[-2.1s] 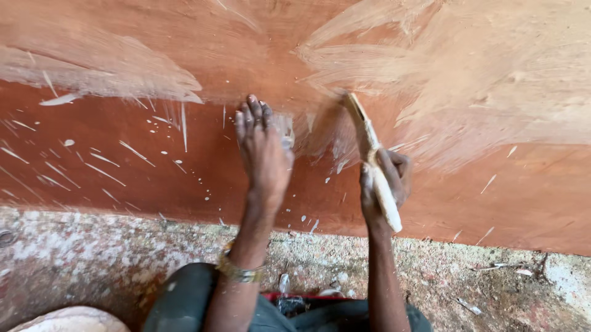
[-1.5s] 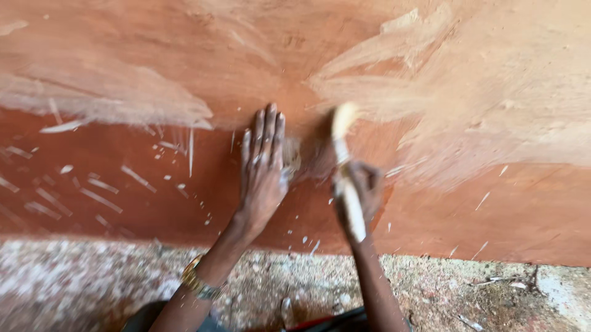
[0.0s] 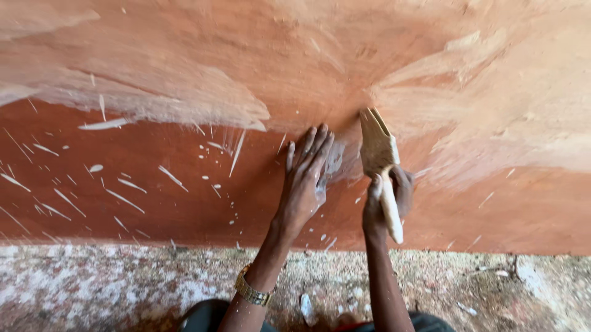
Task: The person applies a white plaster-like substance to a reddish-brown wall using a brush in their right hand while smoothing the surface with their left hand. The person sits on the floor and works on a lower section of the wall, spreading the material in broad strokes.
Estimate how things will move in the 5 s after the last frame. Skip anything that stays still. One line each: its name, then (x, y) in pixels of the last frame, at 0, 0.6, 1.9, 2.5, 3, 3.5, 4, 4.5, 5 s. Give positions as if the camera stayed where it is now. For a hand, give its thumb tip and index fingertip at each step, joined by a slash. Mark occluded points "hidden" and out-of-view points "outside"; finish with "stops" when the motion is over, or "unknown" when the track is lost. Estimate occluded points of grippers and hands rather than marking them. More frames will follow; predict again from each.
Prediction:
wide paintbrush with white handle: (384, 168) (451, 176) (402, 179) (465, 189) (361, 188) (444, 176) (409, 183) (388, 173) (441, 188)
left hand: (322, 171)/(329, 133) (319, 172)/(326, 140) (315, 183)/(321, 147) (315, 190)/(318, 151) (295, 179)/(302, 143) (305, 176)/(306, 138) (324, 196)/(324, 151) (326, 199)/(323, 154) (314, 200)/(312, 158)
right hand: (377, 175)/(391, 169) (442, 180)/(457, 183) (391, 195)/(403, 189) (450, 207)/(466, 203) (357, 211)/(370, 202) (439, 192)/(450, 186) (398, 196)/(403, 192) (395, 191)/(405, 174) (436, 208)/(442, 193)

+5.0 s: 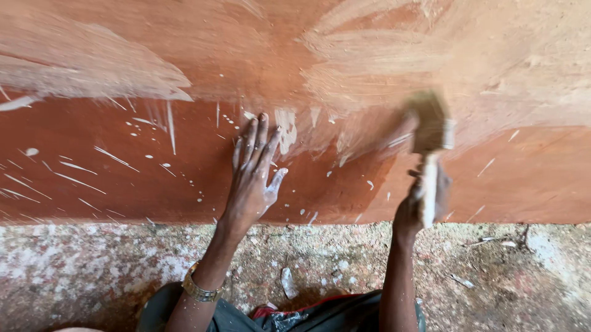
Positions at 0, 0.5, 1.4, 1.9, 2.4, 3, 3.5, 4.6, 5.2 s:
wide paintbrush with white handle: (430, 155) (368, 157) (413, 162) (376, 162) (408, 161) (416, 153) (370, 162) (311, 178) (473, 170)
left hand: (285, 173)/(276, 126) (284, 167)/(271, 123) (283, 170)/(270, 125) (278, 168)/(272, 127) (287, 170)/(283, 129) (279, 167)/(270, 125) (280, 170)/(277, 128) (291, 177)/(264, 125) (303, 183)/(282, 129)
right hand: (422, 178)/(433, 161) (359, 181)/(367, 166) (398, 189)/(409, 173) (374, 178)/(384, 164) (390, 187)/(406, 167) (407, 178)/(424, 162) (364, 182)/(375, 167) (308, 209)/(323, 187) (455, 197)/(467, 175)

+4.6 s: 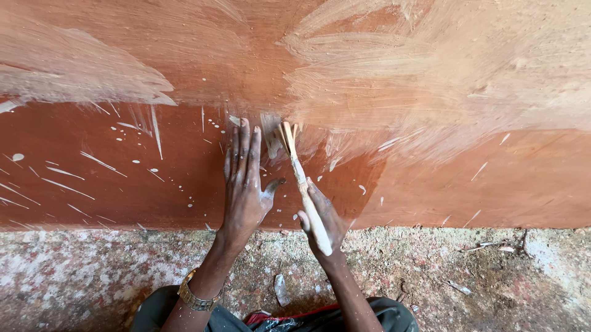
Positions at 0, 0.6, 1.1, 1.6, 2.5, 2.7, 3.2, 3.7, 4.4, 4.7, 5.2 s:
wide paintbrush with white handle: (302, 183) (466, 175) (319, 160) (468, 170) (471, 165) (447, 163) (343, 168) (441, 167) (431, 162) (431, 163) (348, 171)
left hand: (282, 182)/(254, 130) (294, 188)/(271, 134) (286, 182)/(257, 129) (289, 184)/(266, 132) (291, 185)/(270, 132) (294, 175)/(277, 120) (281, 176)/(256, 120) (291, 180)/(269, 125) (296, 185)/(273, 129) (298, 185)/(278, 129) (279, 177)/(255, 124)
right hand: (299, 214)/(314, 192) (448, 201)/(460, 179) (317, 188)/(334, 167) (454, 191)/(470, 181) (453, 190)/(472, 177) (434, 190)/(457, 176) (341, 191)/(354, 172) (426, 208)/(447, 181) (421, 187)/(438, 171) (422, 196)/(439, 174) (342, 194)/(354, 175)

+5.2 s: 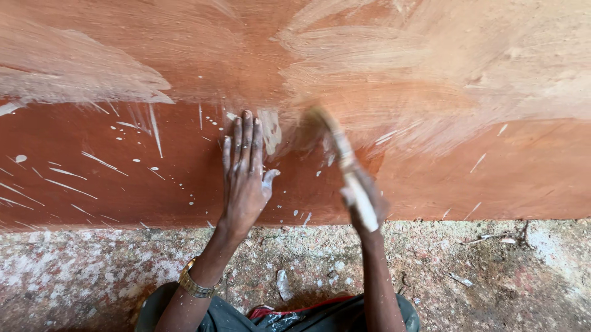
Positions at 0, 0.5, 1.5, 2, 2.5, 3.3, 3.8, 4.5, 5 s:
wide paintbrush with white handle: (347, 166) (435, 153) (343, 152) (315, 152) (409, 152) (347, 161) (401, 159) (447, 157) (315, 166)
left hand: (279, 173)/(253, 121) (266, 160)/(241, 113) (265, 161)/(256, 119) (267, 165)/(251, 125) (273, 172)/(261, 133) (284, 164)/(267, 117) (280, 173)/(263, 125) (283, 176)/(263, 128) (294, 185)/(268, 133)
right hand: (341, 188)/(353, 169) (425, 177)/(439, 162) (348, 172)/(343, 163) (318, 176)/(325, 160) (405, 183)/(405, 169) (346, 181)/(355, 168) (392, 186)/(393, 174) (434, 183)/(439, 168) (319, 195)/(330, 176)

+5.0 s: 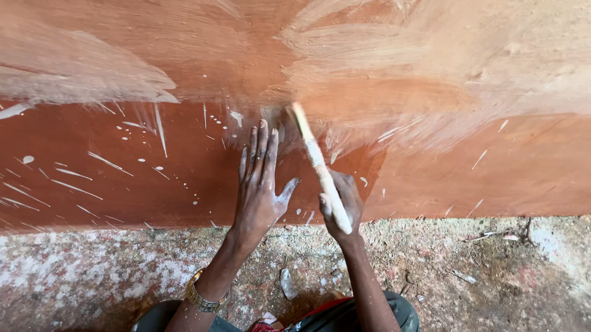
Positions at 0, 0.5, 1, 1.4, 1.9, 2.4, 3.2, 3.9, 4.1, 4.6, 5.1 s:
wide paintbrush with white handle: (318, 164) (471, 160) (304, 170) (463, 155) (338, 150) (443, 149) (404, 160) (313, 179) (353, 172) (475, 175) (299, 184)
left hand: (297, 183)/(272, 131) (297, 181)/(271, 129) (278, 173)/(252, 125) (292, 178)/(267, 131) (290, 178)/(264, 128) (292, 179)/(263, 126) (298, 184)/(270, 130) (289, 183)/(261, 130) (294, 184)/(266, 130) (297, 186)/(276, 134) (265, 156)/(236, 97)
right hand: (322, 193)/(333, 174) (448, 179)/(462, 167) (315, 198)/(325, 177) (448, 180)/(455, 166) (340, 175)/(350, 160) (431, 174)/(437, 163) (414, 181)/(410, 168) (319, 198)/(325, 190) (362, 187)/(363, 182) (468, 190)/(469, 186) (304, 206)/(310, 195)

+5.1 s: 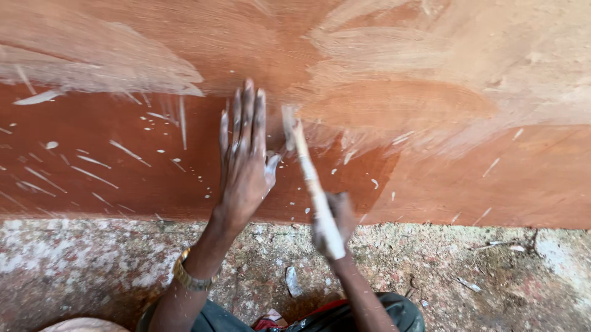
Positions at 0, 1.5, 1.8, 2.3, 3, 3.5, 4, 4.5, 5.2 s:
wide paintbrush with white handle: (312, 183) (483, 104) (453, 101) (340, 118) (397, 118) (330, 129) (366, 123) (304, 134) (424, 93)
left hand: (280, 154)/(258, 94) (286, 102)/(273, 8) (299, 112)/(287, 29) (279, 143)/(240, 78) (281, 157)/(228, 98) (280, 167)/(235, 110) (266, 166)/(218, 108) (273, 167)/(229, 110) (255, 135)/(214, 64)
right hand: (316, 205)/(322, 194) (481, 126)/(477, 118) (440, 111)/(450, 108) (336, 141)/(345, 123) (407, 139)/(402, 130) (324, 153)/(338, 141) (357, 149)/(365, 133) (301, 160)/(310, 142) (411, 123)/(419, 110)

